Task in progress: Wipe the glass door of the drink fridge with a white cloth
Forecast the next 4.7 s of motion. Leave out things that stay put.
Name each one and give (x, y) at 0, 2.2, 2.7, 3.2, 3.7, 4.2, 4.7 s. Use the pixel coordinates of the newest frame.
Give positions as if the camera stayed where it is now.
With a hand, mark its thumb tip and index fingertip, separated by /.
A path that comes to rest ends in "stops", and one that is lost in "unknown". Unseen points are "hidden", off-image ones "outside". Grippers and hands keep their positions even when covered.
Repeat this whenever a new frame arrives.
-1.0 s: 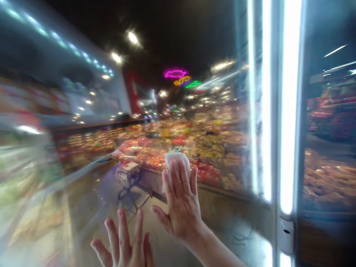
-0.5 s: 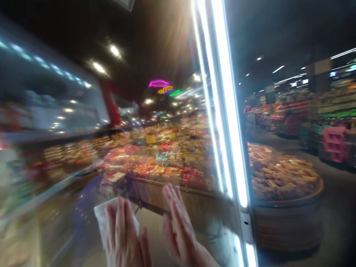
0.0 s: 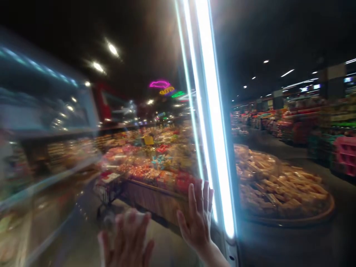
white cloth: hidden outside outside outside (91, 221) hidden hidden

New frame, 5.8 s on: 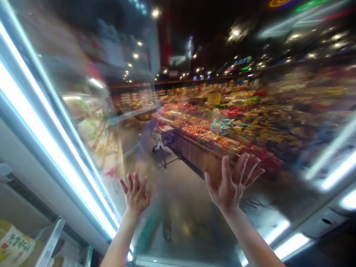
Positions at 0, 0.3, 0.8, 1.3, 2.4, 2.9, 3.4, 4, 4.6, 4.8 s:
white cloth: hidden hidden hidden hidden hidden hidden hidden (165, 143) (133, 188) (106, 160)
left hand: (147, 184)/(144, 174) (128, 185)/(121, 176) (109, 178)/(102, 168) (109, 163)/(96, 149) (192, 159)/(208, 145) (228, 164)/(259, 150) (240, 176)/(272, 169) (169, 154)/(168, 136) (133, 179)/(122, 171) (116, 167)/(100, 154)
right hand: (205, 170)/(227, 157) (185, 175)/(197, 163) (179, 177)/(187, 167) (178, 178)/(187, 169) (222, 176)/(240, 164) (247, 183)/(274, 171) (250, 186)/(274, 173) (203, 170)/(216, 156) (174, 177)/(180, 167) (172, 176)/(182, 167)

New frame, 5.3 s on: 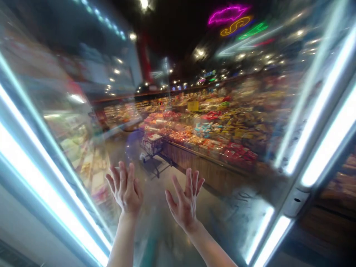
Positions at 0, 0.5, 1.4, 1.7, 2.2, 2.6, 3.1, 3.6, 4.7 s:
white cloth: (155, 176) (226, 172) (242, 140) (231, 131) (185, 167) (156, 130) (111, 124) (118, 55) (267, 52)
left hand: (133, 175)/(128, 162) (220, 173)/(229, 158) (194, 171)/(194, 156) (181, 172)/(182, 156) (156, 170)/(155, 154) (134, 163)/(122, 147) (103, 143)/(76, 119) (101, 126)/(81, 92) (233, 80)/(252, 25)
right hand: (169, 188)/(175, 175) (219, 172)/(214, 160) (234, 172)/(241, 139) (219, 168)/(223, 138) (188, 190)/(176, 166) (152, 171)/(142, 139) (123, 155)/(98, 123) (133, 121)/(111, 75) (262, 101)/(276, 35)

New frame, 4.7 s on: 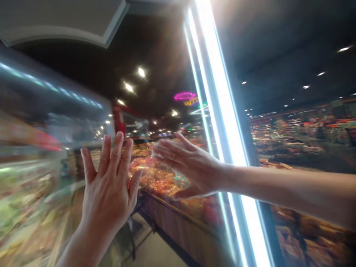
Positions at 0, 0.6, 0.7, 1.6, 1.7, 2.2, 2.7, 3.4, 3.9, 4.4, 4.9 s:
white cloth: (160, 151) (118, 128) (109, 135) outside outside outside (123, 109) (177, 125) (81, 225) outside outside
left hand: (138, 171)/(132, 139) (103, 169)/(92, 133) (88, 173)/(75, 135) outside outside outside (79, 167)/(68, 132) (133, 184)/(130, 153) (55, 257)/(38, 228) outside outside
right hand: (172, 189)/(156, 144) (124, 172)/(111, 125) (114, 181)/(94, 139) outside outside (14, 170)/outside (126, 158)/(116, 114) (168, 183)/(169, 135) outside/(69, 215) outside outside

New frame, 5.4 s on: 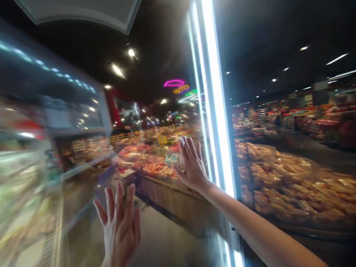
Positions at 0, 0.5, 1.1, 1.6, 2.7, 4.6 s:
white cloth: (184, 144) (203, 165) (191, 144) (143, 202) (126, 207) (182, 221)
left hand: (134, 208)/(132, 190) (172, 195)/(174, 176) (151, 216)/(151, 196) (120, 250)/(118, 230) outside/(73, 258) (152, 248)/(146, 232)
right hand: (168, 179)/(176, 154) (190, 177)/(202, 154) (175, 175)/(188, 149) (138, 237)/(138, 208) (117, 246)/(114, 219) (174, 234)/(178, 211)

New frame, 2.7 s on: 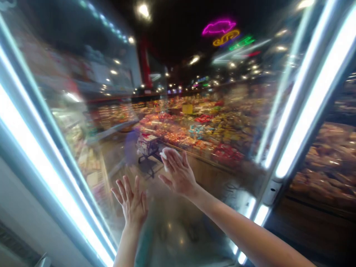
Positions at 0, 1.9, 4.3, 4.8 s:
white cloth: (168, 156) (218, 174) (88, 142) (83, 152)
left hand: (141, 192)/(136, 179) (188, 187)/(187, 175) unknown
right hand: (161, 180)/(161, 162) (207, 182)/(217, 166) (99, 152)/(81, 149) (99, 170)/(71, 150)

